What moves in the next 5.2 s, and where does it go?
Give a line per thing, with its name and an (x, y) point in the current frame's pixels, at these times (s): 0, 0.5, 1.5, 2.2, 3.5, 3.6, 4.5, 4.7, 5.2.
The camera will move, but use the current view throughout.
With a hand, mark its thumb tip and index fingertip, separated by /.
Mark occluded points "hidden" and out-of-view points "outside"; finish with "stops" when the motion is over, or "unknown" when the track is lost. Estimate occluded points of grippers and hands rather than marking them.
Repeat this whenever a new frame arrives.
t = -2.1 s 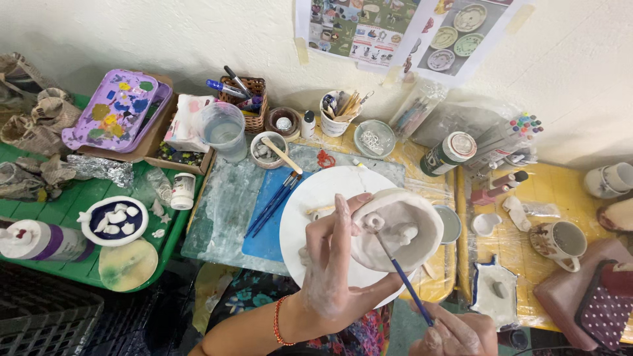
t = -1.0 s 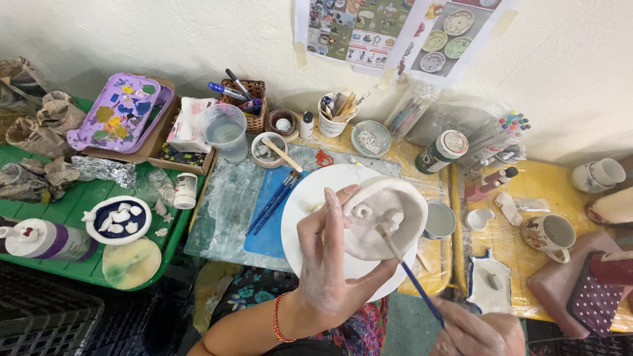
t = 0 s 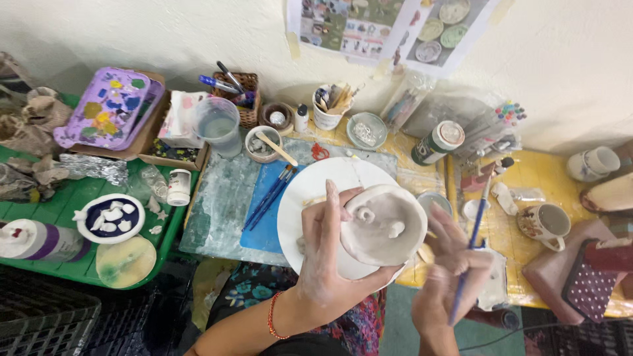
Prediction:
small grey clay bowl: (384, 225) (360, 270) (350, 251) stops
blue-handled paintbrush: (472, 245) (417, 256) (403, 279) (400, 322) (377, 316) (379, 315) (473, 231) (488, 246) (386, 320)
left hand: (393, 265)/(324, 187) (334, 275)/(297, 210) (348, 303)/(347, 298) (346, 279)/(354, 279) (346, 271)/(353, 271) (345, 272)/(353, 270) (328, 280)/(326, 269) (316, 276)/(315, 266) (352, 306)/(339, 260)
right hand: (440, 262)/(455, 257) (384, 256)/(403, 264) (349, 310)/(362, 290) (391, 337)/(393, 322) (369, 320)/(377, 308) (372, 317)/(379, 307) (462, 224)/(460, 223) (482, 239)/(479, 235) (388, 318)/(389, 324)

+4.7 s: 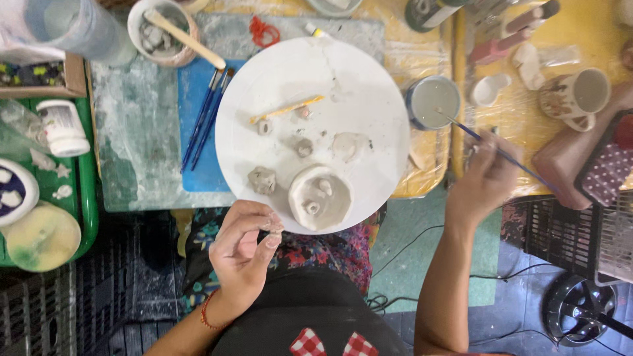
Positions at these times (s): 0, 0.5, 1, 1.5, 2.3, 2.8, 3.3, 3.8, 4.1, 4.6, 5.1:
small grey clay bowl: (319, 199) (319, 199) (319, 197) (322, 198) (329, 197) (328, 196) (334, 195) (340, 194) stops
blue-handled paintbrush: (497, 150) (369, 258) (359, 274) (362, 275) (350, 279) (359, 276) (380, 273) (356, 278) (366, 276) (396, 272) (423, 248)
left hand: (276, 234)/(273, 221) (327, 259)/(302, 214) (330, 248)/(317, 210) (328, 239)/(317, 204) (329, 238)/(309, 197) (334, 237)/(311, 195) (333, 238)/(321, 198) (337, 234)/(331, 202) (341, 230)/(333, 201) (348, 234)/(329, 199) (350, 234)/(323, 195)
right hand: (490, 142)/(486, 136) (372, 258)/(373, 260) (345, 257)/(354, 261) (352, 261)/(359, 260) (340, 260)/(346, 265) (349, 261)/(356, 268) (373, 261)/(383, 270) (347, 260)/(350, 265) (355, 260)/(359, 262) (387, 257)/(393, 263) (410, 231)/(421, 233)

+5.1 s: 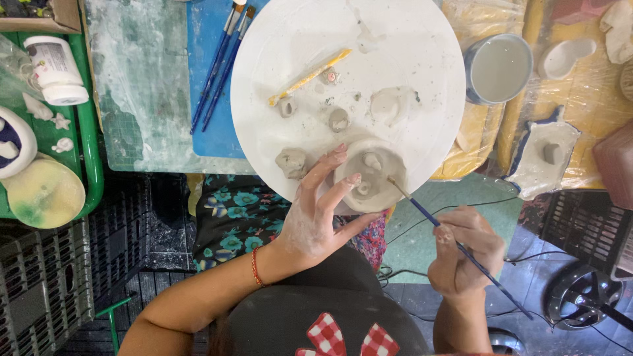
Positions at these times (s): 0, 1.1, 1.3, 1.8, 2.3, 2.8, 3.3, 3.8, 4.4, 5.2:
blue-handled paintbrush: (458, 246) (439, 256) (453, 260) (470, 250) (469, 249) (434, 276) (422, 276) (397, 283) (408, 278) (485, 238)
left hand: (375, 218)/(355, 176) (373, 219)/(349, 175) (374, 220)/(349, 175) (370, 217)/(351, 175) (372, 215)/(346, 172) (343, 228)/(359, 205) (345, 229)/(348, 213) (344, 226)/(341, 212) (343, 223)/(338, 212) (339, 216)/(334, 207)
right hand: (445, 224)/(459, 229) (415, 228)/(432, 235) (424, 232)/(435, 241) (450, 222)/(463, 226) (447, 219)/(453, 229) (436, 283)/(438, 270) (420, 281)/(420, 264) (389, 273)/(405, 284) (399, 261)/(405, 267) (499, 232)/(486, 223)

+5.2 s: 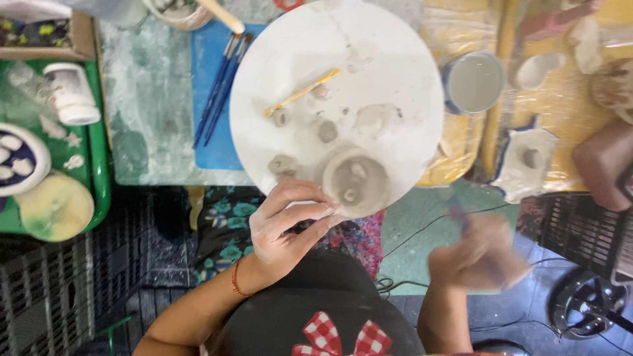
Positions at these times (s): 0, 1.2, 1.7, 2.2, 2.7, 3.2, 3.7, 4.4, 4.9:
small grey clay bowl: (356, 181) (365, 176) stops
blue-handled paintbrush: (473, 235) (390, 239) (376, 231) (379, 237) (385, 255) (372, 240) (386, 248) (384, 240) (407, 225)
left hand: (332, 217)/(326, 208) (370, 221)/(352, 157) (364, 215)/(348, 155) (368, 217)/(348, 154) (366, 213)/(347, 154) (369, 215)/(345, 154) stops
right hand: (485, 229)/(473, 221) (382, 234)/(397, 242) (371, 220)/(377, 228) (372, 222)/(381, 229) (379, 237)/(388, 253) (365, 218)/(372, 228) (375, 231)/(383, 239) (377, 224)/(386, 235) (403, 216)/(401, 229)

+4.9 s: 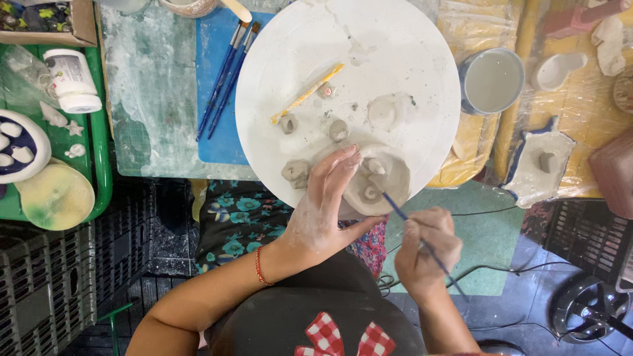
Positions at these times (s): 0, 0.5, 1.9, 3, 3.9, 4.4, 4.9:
small grey clay bowl: (377, 179) (377, 178) (376, 181) (376, 181) (373, 182) (371, 180) (359, 185)
blue-handled paintbrush: (415, 231) (451, 239) (424, 236) (442, 222) (429, 224) (423, 253) (468, 251)
left hand: (378, 223)/(354, 156) (377, 221)/(348, 158) (376, 220)/(351, 162) (372, 221)/(351, 163) (374, 223)/(350, 162) (373, 219)/(348, 161) (355, 229)/(350, 171)
right hand: (412, 222)/(409, 234) (449, 227)/(455, 236) (410, 217)/(421, 223) (436, 204)/(442, 213) (419, 203)/(422, 212) (415, 227)/(420, 242) (469, 231)/(467, 236)

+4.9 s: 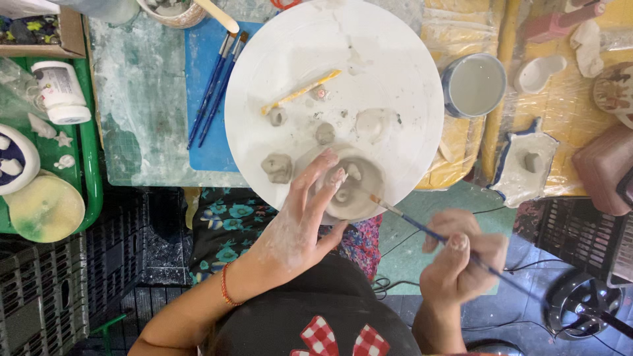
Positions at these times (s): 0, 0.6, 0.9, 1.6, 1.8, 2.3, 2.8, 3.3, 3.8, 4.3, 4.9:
small grey clay bowl: (351, 186) (335, 183) stops
blue-handled paintbrush: (459, 249) (430, 266) (428, 278) (426, 278) (424, 283) (404, 297) (390, 296) (399, 290) (386, 296) (385, 288) (388, 280)
left hand: (349, 229)/(341, 172) (328, 259)/(341, 188) (324, 253)/(351, 203) (334, 237)/(352, 214) (346, 235)/(350, 215) (341, 234)/(338, 223) (339, 238)/(337, 229) (341, 236)/(341, 229) (346, 229)/(339, 220) (343, 228)/(346, 216) (342, 227)/(346, 214)
right hand: (459, 230)/(457, 234) (445, 278)/(462, 265) (434, 283)/(471, 263) (431, 281)/(456, 270) (431, 292)/(455, 281) (399, 289)/(408, 285) (387, 286)/(396, 278) (392, 278)/(407, 287) (389, 313)/(398, 296) (386, 295)/(403, 300) (391, 288)/(408, 299)

